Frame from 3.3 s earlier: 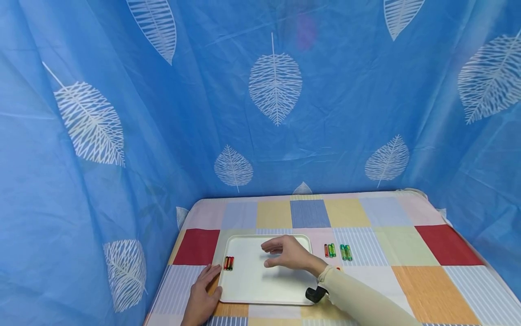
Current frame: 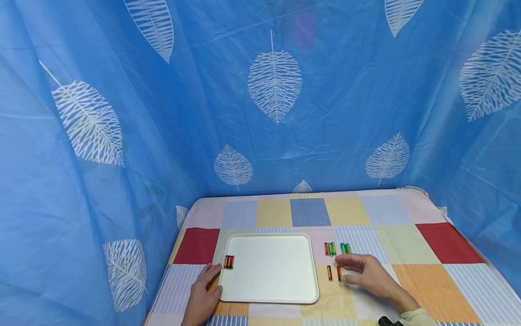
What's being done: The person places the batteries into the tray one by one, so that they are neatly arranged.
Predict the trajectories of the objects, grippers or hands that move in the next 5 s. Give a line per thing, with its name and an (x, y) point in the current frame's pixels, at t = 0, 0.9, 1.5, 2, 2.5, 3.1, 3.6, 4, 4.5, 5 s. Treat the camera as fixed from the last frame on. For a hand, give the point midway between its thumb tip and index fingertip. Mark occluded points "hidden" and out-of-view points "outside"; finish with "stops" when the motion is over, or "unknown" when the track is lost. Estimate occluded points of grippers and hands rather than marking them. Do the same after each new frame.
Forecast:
red and black battery: (339, 273) (339, 273) (340, 272) (337, 268) (324, 261) (307, 258) (290, 257) (279, 255) (265, 256) (255, 258)
right hand: (340, 270) (337, 274) (337, 272) (336, 267) (324, 262) (307, 259) (290, 258) (278, 256) (265, 257) (253, 260)

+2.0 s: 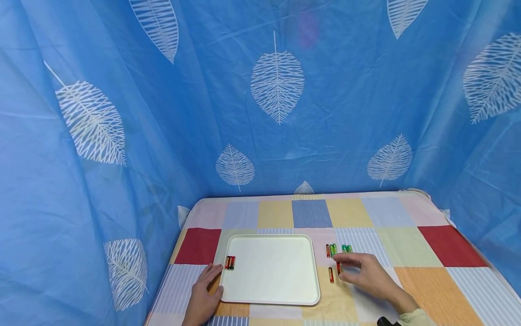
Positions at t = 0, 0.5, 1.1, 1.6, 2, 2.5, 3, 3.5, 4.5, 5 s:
red and black battery: (339, 269) (325, 262) (308, 259) (291, 258) (281, 256) (267, 256) (257, 258) (247, 260) (238, 261) (235, 262)
right hand: (337, 268) (325, 263) (308, 260) (291, 259) (279, 257) (266, 258) (254, 260) (245, 262) (236, 262) (233, 263)

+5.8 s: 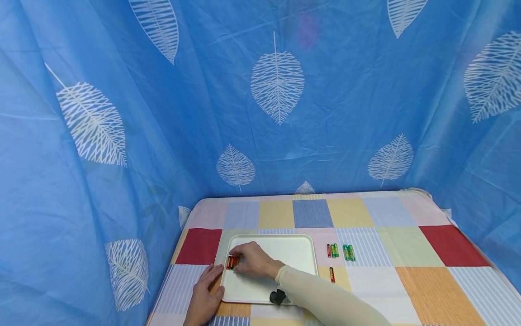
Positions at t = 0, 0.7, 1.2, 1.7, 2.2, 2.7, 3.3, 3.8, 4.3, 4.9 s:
right hand: (233, 264) (240, 261) (255, 259) (273, 260) (289, 261) (304, 261) (326, 264) (333, 268) (332, 272) (330, 272)

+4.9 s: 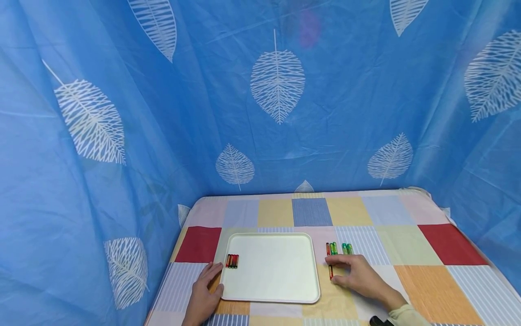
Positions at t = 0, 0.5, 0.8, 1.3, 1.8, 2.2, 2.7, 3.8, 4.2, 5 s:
red and black battery: (331, 272) (330, 271) (330, 270) (331, 267) (323, 263) (310, 260) (291, 258) (253, 261) (246, 259) (240, 261)
right hand: (330, 271) (328, 271) (328, 270) (330, 266) (322, 263) (310, 259) (290, 258) (251, 263) (244, 261) (237, 263)

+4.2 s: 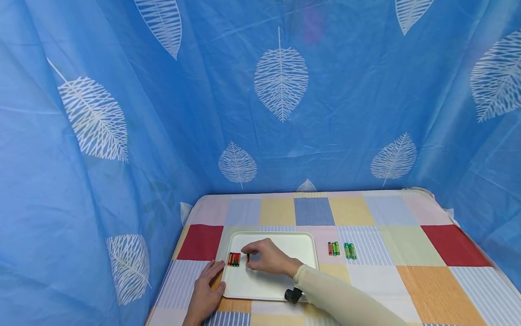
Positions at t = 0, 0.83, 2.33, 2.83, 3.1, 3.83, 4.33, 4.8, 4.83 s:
right hand: (246, 260) (238, 262) (256, 257) (281, 252) (296, 250) (340, 247) (357, 248) stops

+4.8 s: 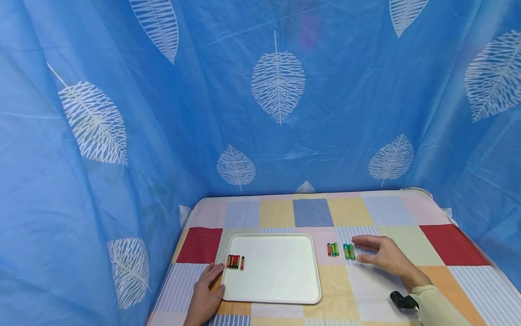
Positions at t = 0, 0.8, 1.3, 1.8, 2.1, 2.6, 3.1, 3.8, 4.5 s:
green battery: (352, 252) (352, 252) (352, 252) (355, 249) (347, 246) (323, 243) (300, 245) (274, 252) (255, 259)
right hand: (356, 249) (352, 250) (352, 250) (355, 247) (347, 244) (324, 243) (301, 245) (274, 253) (253, 261)

